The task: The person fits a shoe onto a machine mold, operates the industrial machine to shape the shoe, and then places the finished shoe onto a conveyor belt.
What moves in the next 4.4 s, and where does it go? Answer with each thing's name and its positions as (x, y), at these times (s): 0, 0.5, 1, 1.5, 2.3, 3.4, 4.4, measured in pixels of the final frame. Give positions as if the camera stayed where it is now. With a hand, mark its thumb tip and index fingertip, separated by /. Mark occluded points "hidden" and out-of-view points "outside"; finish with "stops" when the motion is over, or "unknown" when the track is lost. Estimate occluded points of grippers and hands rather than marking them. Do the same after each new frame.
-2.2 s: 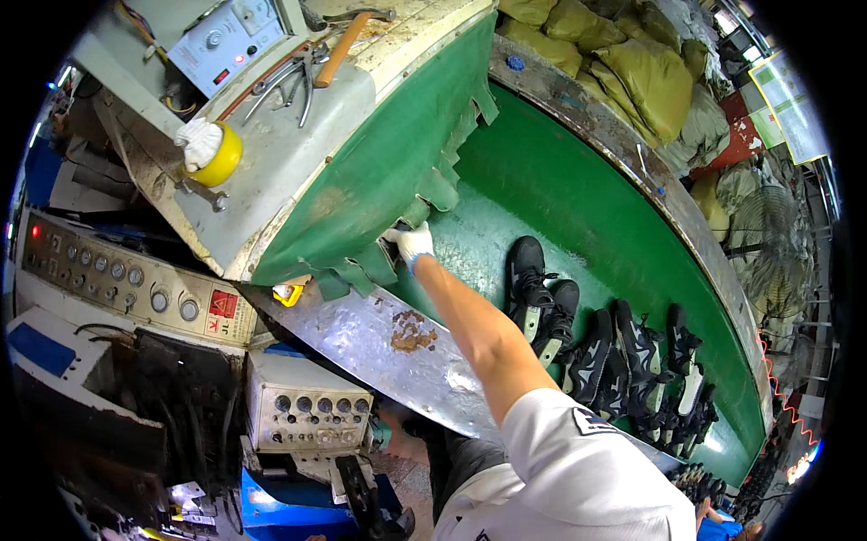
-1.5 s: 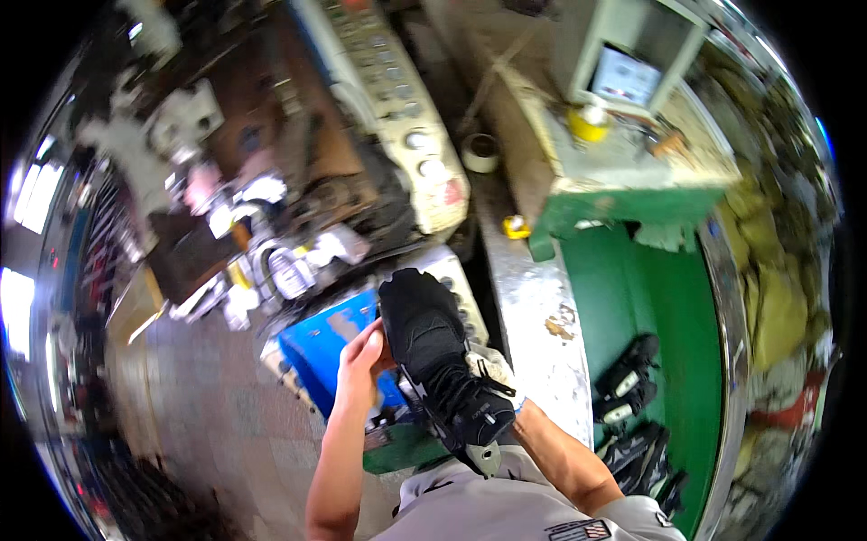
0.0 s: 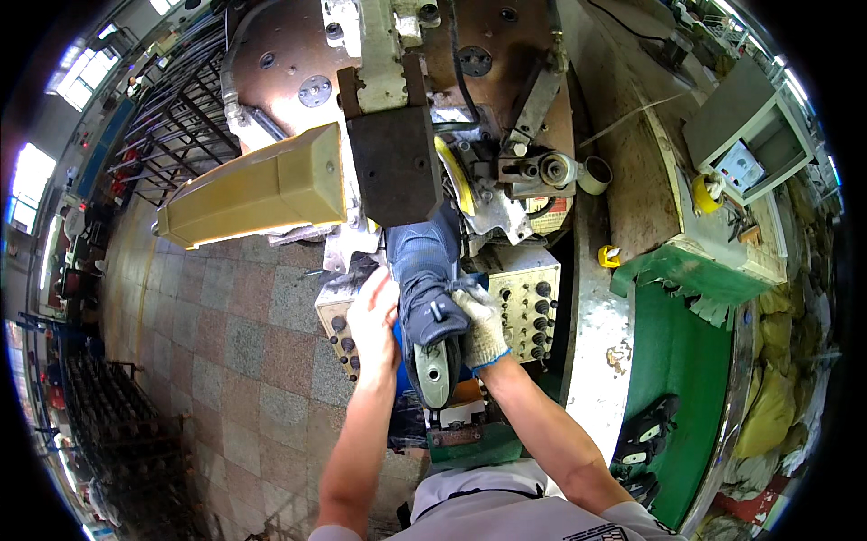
black sneaker on a last: (427, 295) (436, 295) (440, 296) (443, 317) (416, 289) (422, 275) (536, 413)
left hand: (391, 288)/(390, 273) (397, 296)/(426, 291) (410, 301)/(426, 290) (383, 316)/(404, 310) (463, 338)/(425, 312) (457, 334)/(424, 308) (611, 379)/(611, 385)
right hand: (453, 291)/(448, 270) (459, 287)/(454, 275) (458, 286)/(452, 274) (490, 310)/(485, 293) (502, 393)/(501, 374) (528, 374)/(529, 357) (615, 464)/(610, 392)

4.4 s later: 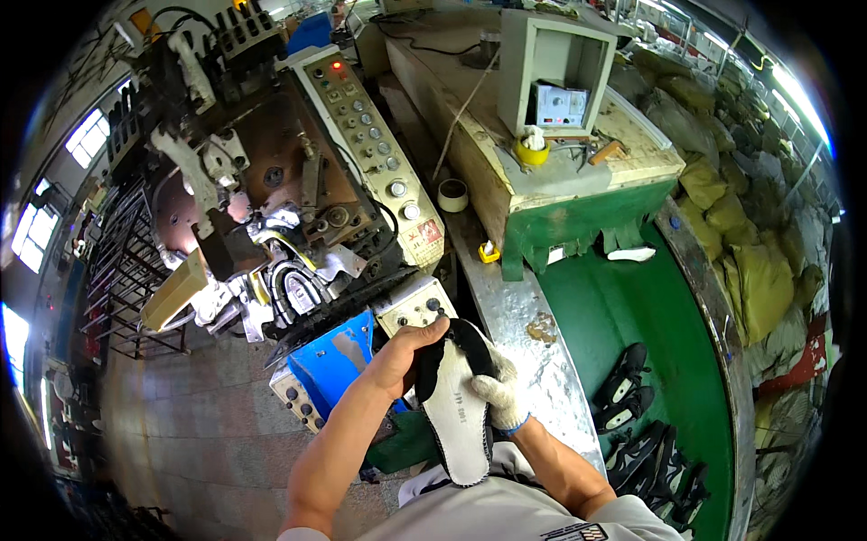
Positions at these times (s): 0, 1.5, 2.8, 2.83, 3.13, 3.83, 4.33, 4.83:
black sneaker on a last: (457, 399) (496, 397) (608, 362) stops
black sneaker on a last: (555, 254) (555, 254) (555, 254) (555, 254) (555, 261) (471, 294) (312, 321) (289, 305)
left hand: (434, 318)/(454, 328) (506, 325)/(505, 336) (383, 403)/(378, 399) (384, 403)/(379, 399) (383, 398)/(383, 393) (395, 377)/(390, 372) (309, 340)/(308, 336) (295, 328)/(302, 326)
right hand: (474, 384)/(459, 335) (525, 341)/(492, 318) (559, 295)/(570, 298) (553, 287)/(564, 291) (545, 277)/(565, 259) (509, 324)/(481, 326) (365, 332)/(356, 325) (331, 301)/(331, 303)

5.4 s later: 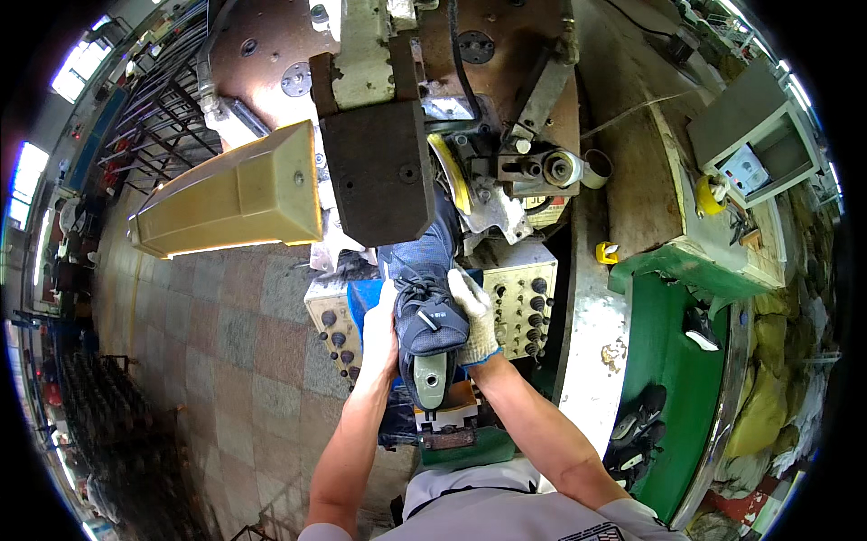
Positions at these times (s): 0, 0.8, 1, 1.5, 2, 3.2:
black sneaker on a last: (425, 298) (431, 312) (433, 320) (464, 340) (473, 306) (433, 343)
left hand: (386, 284)/(412, 288) (398, 295)/(426, 296) (394, 291)/(423, 289) (426, 357)/(398, 319) (453, 345)/(417, 329) (446, 354)/(425, 330)
right hand: (454, 276)/(440, 265) (461, 272)/(447, 285) (460, 271)/(446, 282) (515, 357)/(507, 340) (547, 368)/(541, 352) (546, 368)/(530, 350)

